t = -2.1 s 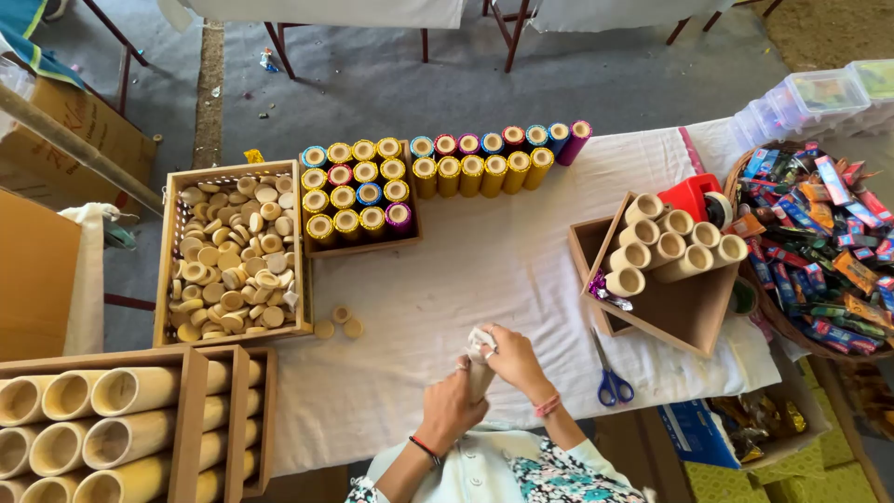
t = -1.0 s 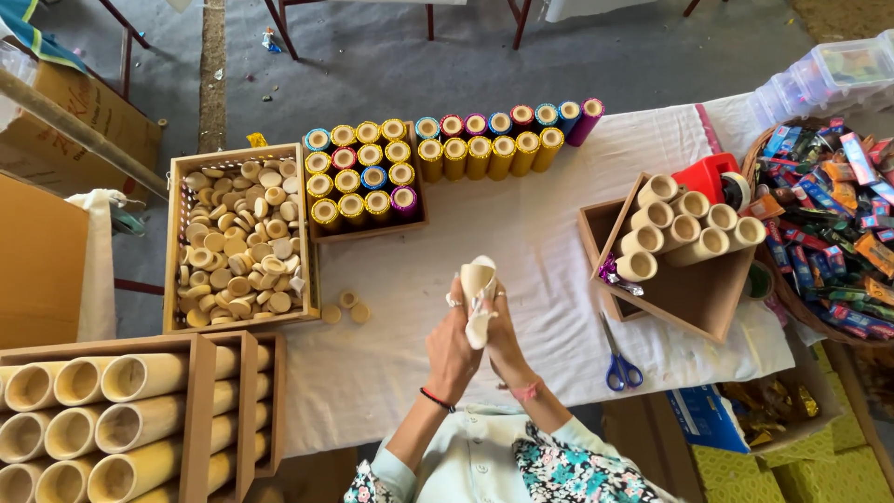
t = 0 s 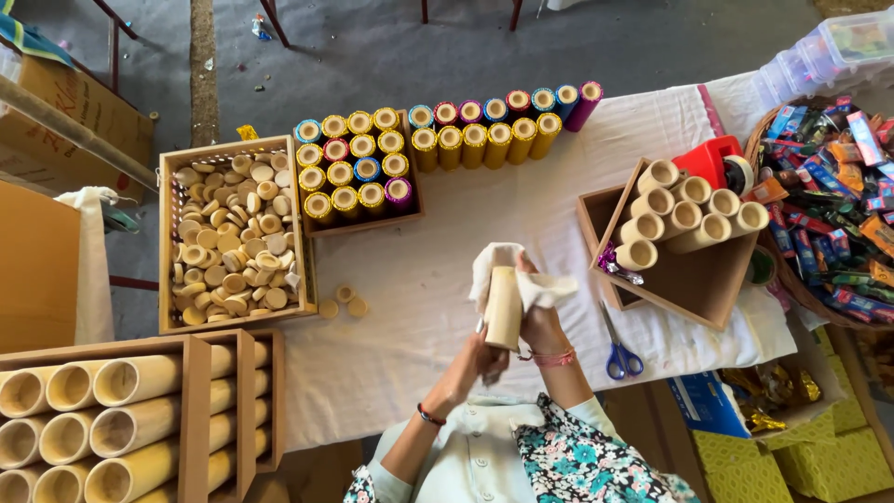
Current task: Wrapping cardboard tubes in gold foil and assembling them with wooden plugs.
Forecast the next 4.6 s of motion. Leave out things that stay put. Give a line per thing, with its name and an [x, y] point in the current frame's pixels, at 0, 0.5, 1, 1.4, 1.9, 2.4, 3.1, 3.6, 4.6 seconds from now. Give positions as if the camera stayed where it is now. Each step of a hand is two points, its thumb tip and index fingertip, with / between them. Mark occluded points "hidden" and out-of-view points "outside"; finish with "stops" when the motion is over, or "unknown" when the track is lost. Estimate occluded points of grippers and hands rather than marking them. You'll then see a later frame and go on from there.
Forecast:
plain cardboard tube: [503, 307] [496, 294] [501, 297] [511, 312] [490, 293] [491, 294] [478, 312] [497, 328] [490, 294]
white wiping cloth: [520, 279] [510, 321] [515, 316] [538, 297] [481, 351] [507, 343] [484, 328] [526, 329] [526, 299]
left hand: [475, 328]/[502, 353] [500, 328]/[476, 312] [498, 327]/[495, 322] [478, 329]/[502, 372] [452, 314]/[468, 339] [490, 320]/[487, 327] [491, 343]/[468, 327] [513, 363]/[498, 342] [471, 296]/[500, 313]
right hand: [514, 273]/[512, 254] [504, 292]/[496, 281] [519, 297]/[519, 281] [535, 258]/[509, 255] [490, 302]/[491, 295] [498, 305]/[495, 307] [487, 305]/[487, 268] [483, 291]/[487, 290] [521, 252]/[535, 242]

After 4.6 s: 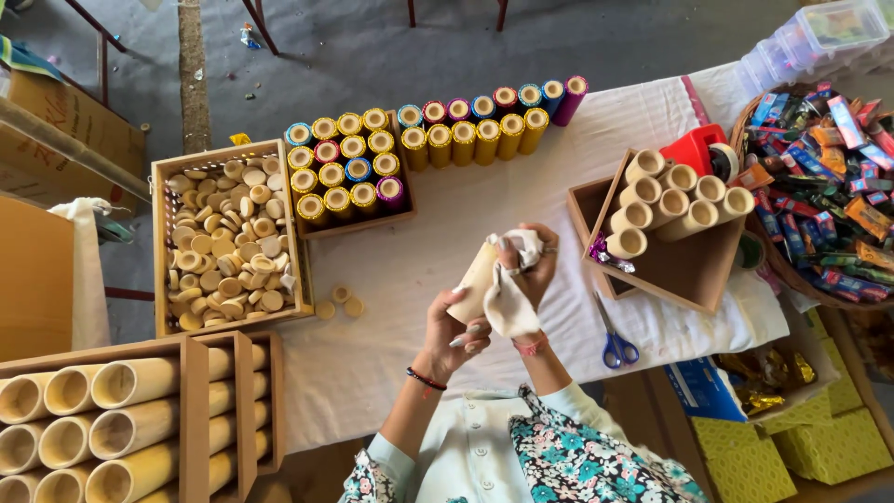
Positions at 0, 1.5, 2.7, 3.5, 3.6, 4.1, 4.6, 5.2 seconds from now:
plain cardboard tube: [476, 284] [448, 239] [468, 249] [471, 267] [471, 269] [475, 272] [425, 259] [448, 251]
white wiping cloth: [511, 286] [539, 230] [476, 249] [470, 251] [472, 250] [477, 250] [458, 262] [490, 275]
left hand: [458, 286]/[487, 302] [469, 242]/[439, 225] [494, 287]/[441, 213] [492, 286]/[438, 222] [495, 291]/[449, 223] [489, 304]/[476, 242] [425, 246]/[440, 238] [470, 252]/[443, 234]
right hand: [504, 240]/[518, 230] [544, 236]/[537, 235] [502, 231]/[481, 218] [490, 255]/[482, 231] [473, 264]/[476, 244] [488, 253]/[494, 255] [453, 286]/[456, 261] [498, 274]/[487, 274]

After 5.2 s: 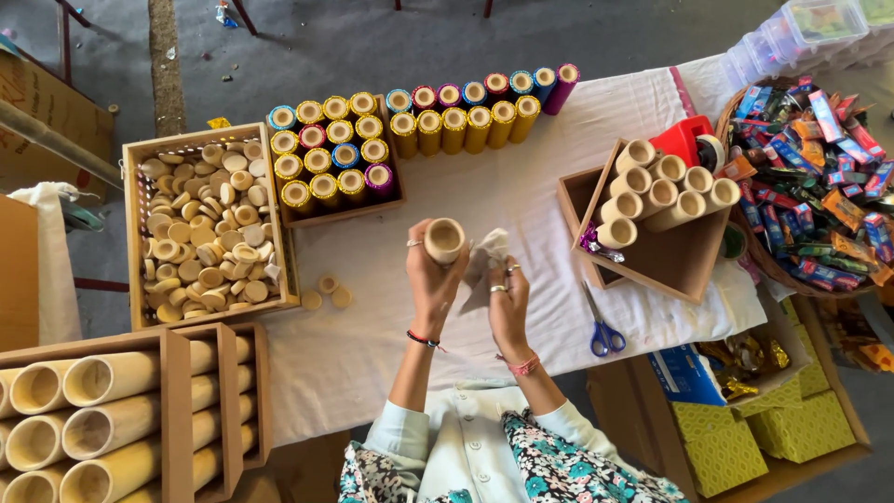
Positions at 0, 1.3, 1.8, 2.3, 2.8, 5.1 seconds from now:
plain cardboard tube: [444, 242] [523, 241] stops
white wiping cloth: [485, 265] [432, 227] [459, 234] [477, 236] [458, 227] [442, 396]
round wooden plug: [341, 296] [446, 248] [453, 246] [464, 245] [461, 245] [490, 266]
left hand: [465, 242]/[439, 224] [442, 244]/[447, 230] [447, 243]/[452, 234] [454, 243]/[469, 237] [451, 237]/[463, 225] unknown
right hand: [493, 264]/[482, 265] [449, 261]/[454, 224] [460, 267]/[457, 249] [505, 246]/[497, 227] [465, 256]/[472, 225] [480, 355]/[467, 338]

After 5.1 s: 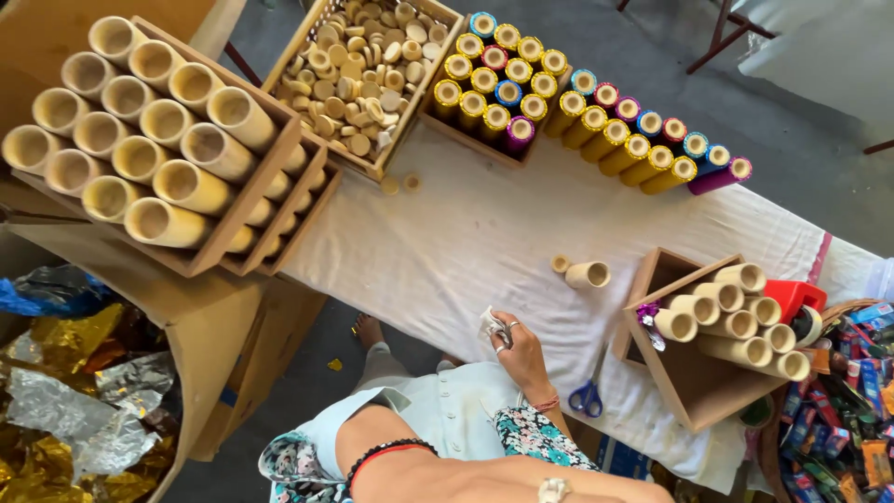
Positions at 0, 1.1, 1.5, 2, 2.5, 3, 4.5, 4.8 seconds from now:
white wiping cloth: [493, 327] [375, 174] [370, 186] stops
gold foil sheet with silver back: [77, 423] [77, 423] [77, 423] [77, 423] [77, 423] [44, 416] outside outside
crumpled gold and silver foil sheet: [70, 340] [70, 340] [70, 340] [70, 340] [70, 340] hidden [158, 355] [100, 357]
right hand: [492, 335]/[494, 314] [396, 176]/[397, 146] [418, 212]/[427, 191] [401, 282]/[393, 272] [217, 429]/[177, 418] [178, 426]/[156, 401] [210, 391]/[191, 385] [199, 396]/[170, 383]

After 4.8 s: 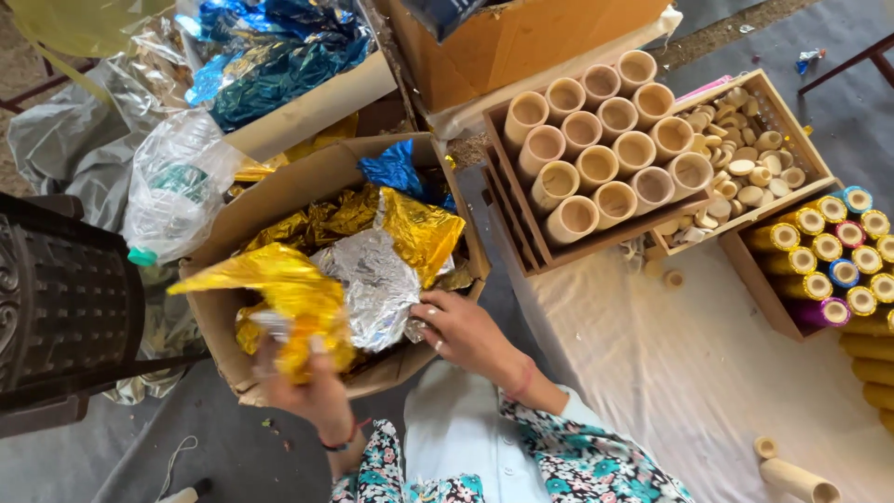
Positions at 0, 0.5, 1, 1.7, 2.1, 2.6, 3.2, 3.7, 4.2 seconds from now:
gold foil sheet with silver back: [279, 300] [672, 335] [770, 392] [759, 403] [680, 404] [678, 395] [679, 400] [684, 402] [687, 399]
crumpled gold and silver foil sheet: [398, 258] [432, 241] [432, 241] [418, 212] [410, 194] hidden hidden hidden hidden
crumpled blue foil sheet: [394, 168] [394, 168] [394, 168] [394, 168] [394, 168] [394, 168] [394, 168] [405, 231] [388, 229]
left hand: [306, 346]/[285, 332] [565, 388]/[579, 378] [651, 403]/[660, 399] [638, 402]/[649, 399] [483, 310]/[455, 286] [412, 247]/[409, 235] [397, 254]/[398, 241] [417, 223]/[417, 206] [341, 214]/[354, 203]
right hand: [427, 333]/[416, 309] [684, 360]/[623, 318] [674, 403]/[682, 397] [704, 412]/[696, 414] [688, 431]/[687, 429] [689, 421]/[685, 426] [690, 427]/[685, 434] [692, 428]/[690, 432] [694, 422]/[692, 425]

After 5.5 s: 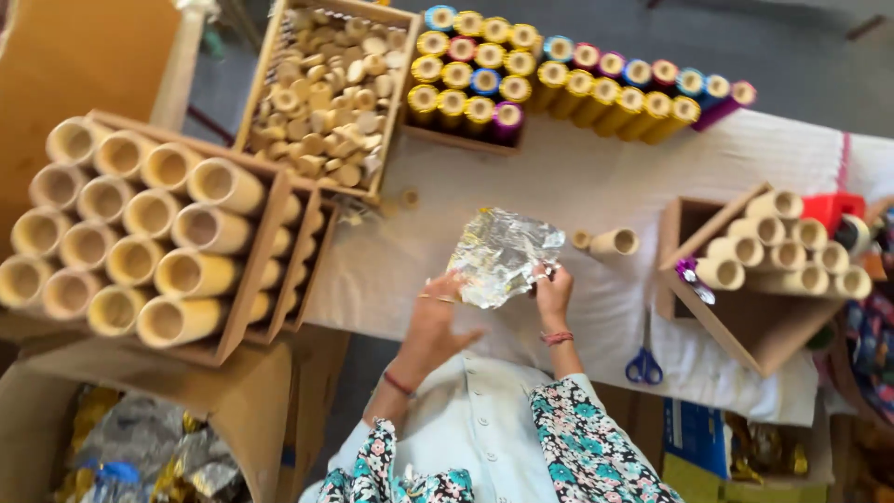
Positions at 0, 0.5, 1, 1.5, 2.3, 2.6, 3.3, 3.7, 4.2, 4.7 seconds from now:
gold foil sheet with silver back: [504, 257] [520, 256] [523, 258] [504, 283] [498, 320] stops
left hand: [483, 328]/[468, 278] [503, 290]/[501, 283] [486, 278]/[484, 275] [469, 270]/[470, 270] [464, 271]/[465, 268] [475, 277]/[476, 269] [461, 269]/[458, 278] [455, 261]/[452, 271] [458, 262]/[453, 270] [473, 287]/[471, 270]
right hand: [537, 262]/[535, 267] [546, 271]/[542, 271] [552, 270]/[553, 273] [554, 264]/[578, 247] [524, 281]/[521, 279] [525, 280]/[523, 279] [525, 278]/[525, 273] [543, 276]/[538, 274] [535, 280]/[532, 278] [544, 269]/[543, 270]

